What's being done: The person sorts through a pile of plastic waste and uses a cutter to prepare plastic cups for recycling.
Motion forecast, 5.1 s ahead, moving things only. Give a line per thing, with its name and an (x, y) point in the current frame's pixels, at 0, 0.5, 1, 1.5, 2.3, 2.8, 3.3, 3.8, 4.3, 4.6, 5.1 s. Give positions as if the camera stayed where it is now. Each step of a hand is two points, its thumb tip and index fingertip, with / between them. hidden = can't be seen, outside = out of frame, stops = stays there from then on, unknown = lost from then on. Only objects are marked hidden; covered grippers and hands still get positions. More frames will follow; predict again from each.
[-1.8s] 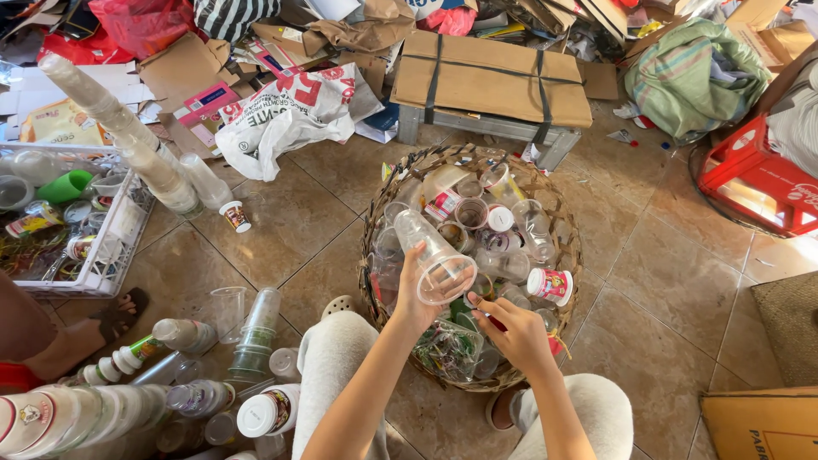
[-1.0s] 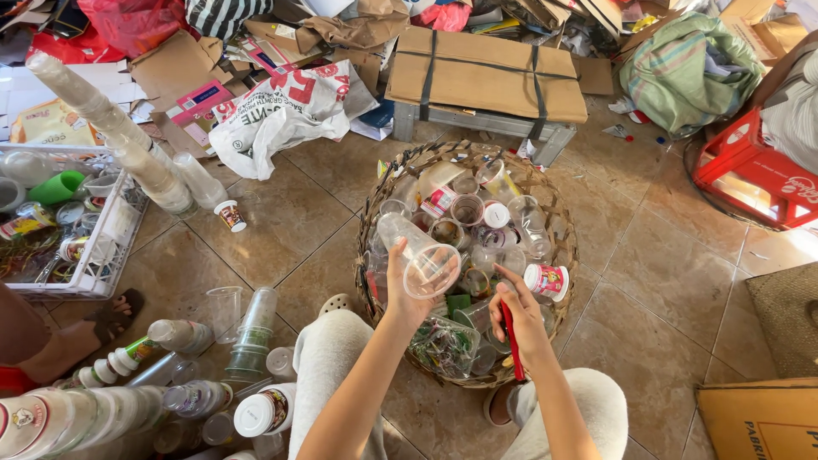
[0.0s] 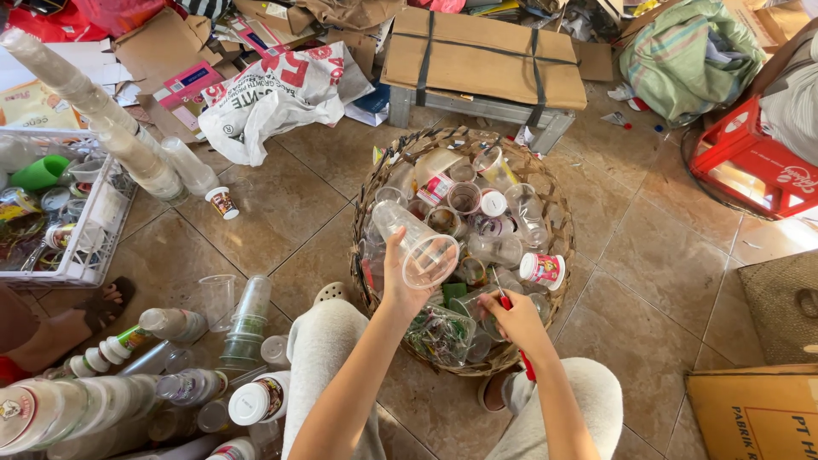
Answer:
clear plastic cup: (414, 243) (431, 242) (458, 257) (442, 249) (444, 246) (445, 243) (457, 246) (470, 254) (463, 249) (456, 248) (450, 245)
red utility cutter: (515, 327) (510, 315) (523, 292) (504, 313) (497, 324) (493, 332) (494, 335) (493, 338) (493, 336) stops
left hand: (398, 230)/(440, 239) (428, 242)/(447, 243) (462, 261)/(453, 252) (440, 251)/(466, 251) (443, 254)/(463, 246) (453, 256)/(438, 235) (483, 280)/(444, 229) (498, 297)/(460, 231) (490, 284)/(455, 230) (482, 276)/(449, 231) (474, 270)/(444, 229)
right hand: (481, 297)/(483, 307) (482, 283)/(484, 275) (494, 278)/(504, 271) (473, 287)/(486, 275) (469, 291)/(477, 283) (472, 292)/(475, 283) (480, 288)/(487, 297) (485, 290)/(486, 297) (486, 286)/(489, 296) (487, 285)/(492, 293) (483, 288)/(488, 287)

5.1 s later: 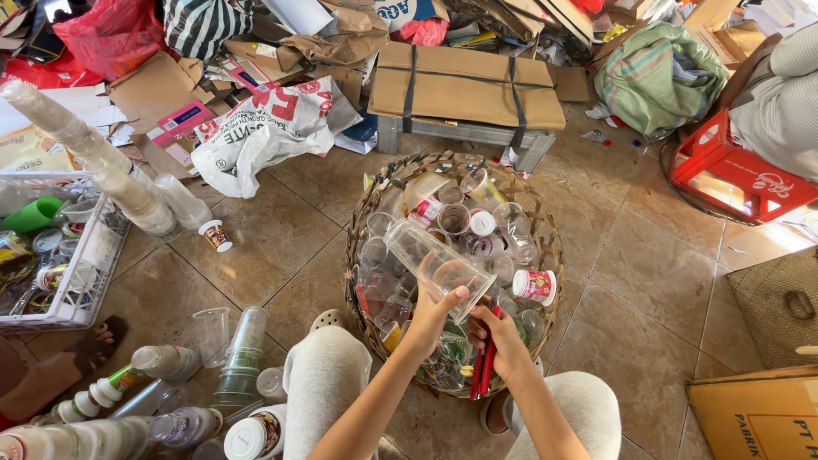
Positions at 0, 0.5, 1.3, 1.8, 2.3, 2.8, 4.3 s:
clear plastic cup: (438, 267) (438, 267) (433, 267) (430, 267) (419, 265) (423, 266) (416, 267)
red utility cutter: (486, 350) (487, 348) (489, 348) (490, 343) (463, 325) (454, 327) (460, 316)
left hand: (462, 290)/(433, 251) (460, 288)/(434, 251) (449, 281)/(432, 252) (443, 280)/(439, 259) (415, 263)/(442, 257) (439, 290)/(426, 245) (409, 261)/(437, 255)
right hand: (473, 308)/(478, 307) (473, 307)/(474, 305) (473, 309)/(480, 294) (469, 311)/(474, 291) (443, 323)/(457, 308) (449, 326)/(444, 318) (450, 317)/(462, 311)

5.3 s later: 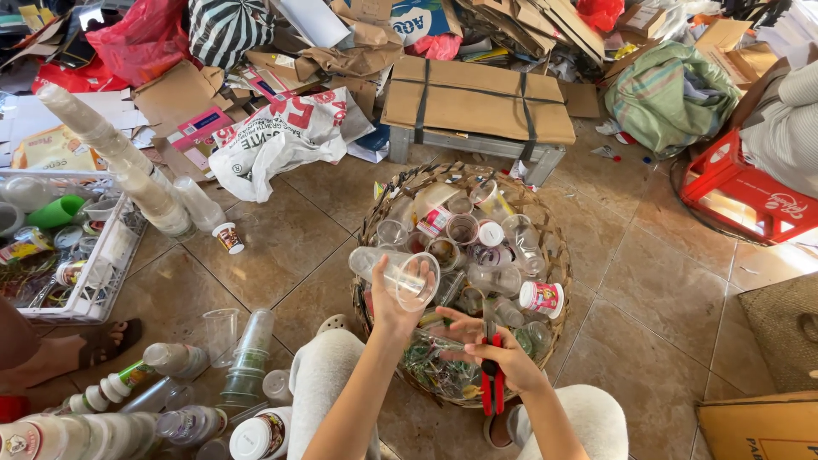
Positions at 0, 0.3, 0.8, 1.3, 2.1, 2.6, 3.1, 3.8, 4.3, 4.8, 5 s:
clear plastic cup: (396, 275) (397, 274) (435, 275) (440, 276) (438, 275) (444, 286) (444, 293) (455, 287) stops
red utility cutter: (491, 367) (494, 362) (497, 337) (489, 330) (485, 331) (502, 327) (499, 333) (484, 339) (501, 331) (503, 330) (491, 341)
left hand: (383, 258)/(409, 259) (383, 257)/(413, 258) (430, 270)/(450, 273) (421, 266)/(442, 269) (431, 272)/(453, 281) (441, 281)/(446, 282) (457, 297)/(433, 279) (464, 292)/(450, 280) (473, 302)/(467, 287) (475, 306)/(464, 288) (473, 301)/(471, 288)
right hand: (468, 348)/(454, 328) (480, 344)/(459, 307) (477, 314)/(480, 297) (470, 319)/(485, 284) (464, 327)/(482, 305) (479, 322)/(501, 309) (475, 329)/(494, 311) (462, 332)/(477, 299) (481, 315)/(503, 278) (485, 314)/(507, 276) (470, 334)/(492, 285)

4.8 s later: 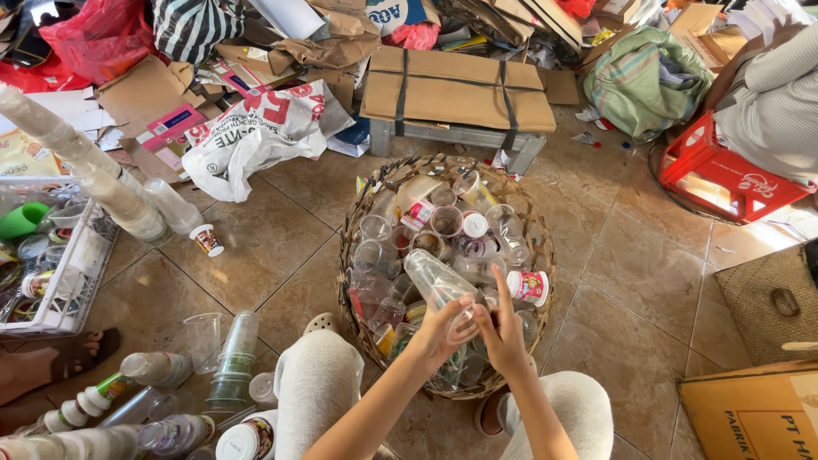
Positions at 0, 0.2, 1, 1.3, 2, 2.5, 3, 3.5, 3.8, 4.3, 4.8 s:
red utility cutter: (492, 325) (480, 336) (485, 332) (485, 340) (476, 332) (476, 327) (474, 324) (480, 316) (478, 310) stops
left hand: (463, 301)/(452, 284) (461, 296)/(459, 284) (462, 296)/(455, 282) (471, 304)/(447, 291) (462, 295)/(446, 287) (456, 289)/(451, 287) (453, 286)/(474, 298) (461, 295)/(462, 290) (463, 296)/(463, 285) (455, 295)/(467, 293) (453, 294)/(464, 291)
right hand: (474, 309)/(495, 270) (459, 330)/(480, 281) (467, 320)/(491, 277) (487, 307)/(504, 272) (476, 305)/(480, 278) (460, 316)/(474, 287) (459, 315)/(469, 289) (465, 313)/(474, 288) (474, 308)/(476, 290) (465, 312)/(478, 282) (471, 307)/(474, 283)

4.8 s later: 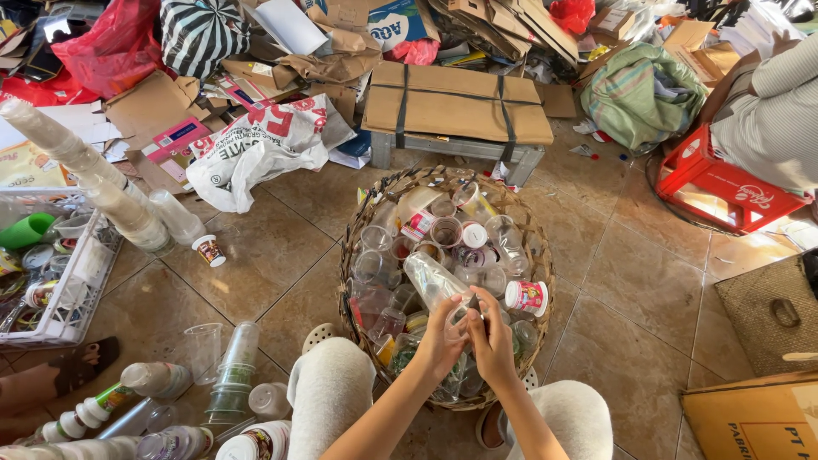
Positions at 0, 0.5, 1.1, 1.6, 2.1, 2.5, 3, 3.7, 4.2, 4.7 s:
clear plastic cup: (441, 289) (442, 291) (445, 288) (450, 286) (448, 285) (452, 276) (436, 278) (427, 283) (419, 282) (434, 290)
red utility cutter: (472, 314) (470, 313) (477, 320) (474, 326) (474, 330) (485, 339) (482, 336) (477, 331) stops
left hand: (453, 299)/(463, 297) (452, 300)/(466, 296) (443, 293)/(469, 290) (444, 290)/(469, 294) (448, 290)/(472, 297) (451, 291)/(460, 287) (456, 294)/(440, 277) (454, 299)/(427, 284) (451, 299)/(420, 281) (449, 302)/(448, 289)
right hand: (471, 312)/(474, 289) (471, 311)/(472, 288) (469, 315)/(485, 280) (458, 324)/(482, 282) (459, 327)/(483, 283) (488, 311)/(501, 277) (464, 327)/(480, 285) (460, 325)/(472, 288) stops

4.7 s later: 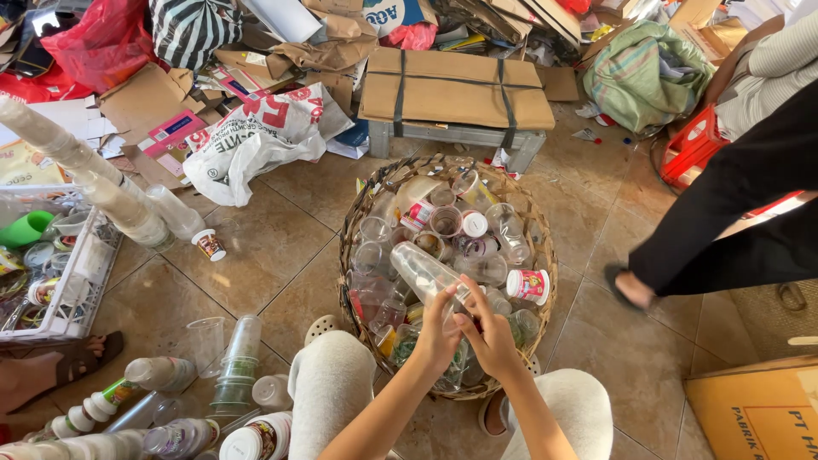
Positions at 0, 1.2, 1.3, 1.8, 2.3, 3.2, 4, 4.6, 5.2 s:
clear plastic cup: (432, 281) (440, 281) (442, 282) (442, 281) (440, 280) (434, 283) (394, 265) stops
red utility cutter: (474, 322) (474, 322) (474, 324) (477, 322) (478, 320) (474, 321) (505, 349) stops
left hand: (447, 293)/(447, 280) (450, 293)/(464, 290) (448, 290)/(464, 287) (451, 292)/(465, 287) (452, 296)/(463, 288) (453, 296)/(459, 289) (425, 275)/(393, 262) stops
right hand: (457, 317)/(468, 276) (458, 315)/(472, 276) (455, 317)/(479, 271) (458, 315)/(482, 270) (463, 310)/(483, 269) (463, 309)/(482, 267) (501, 293)/(487, 279) (504, 295)/(479, 270) (500, 299)/(483, 277)

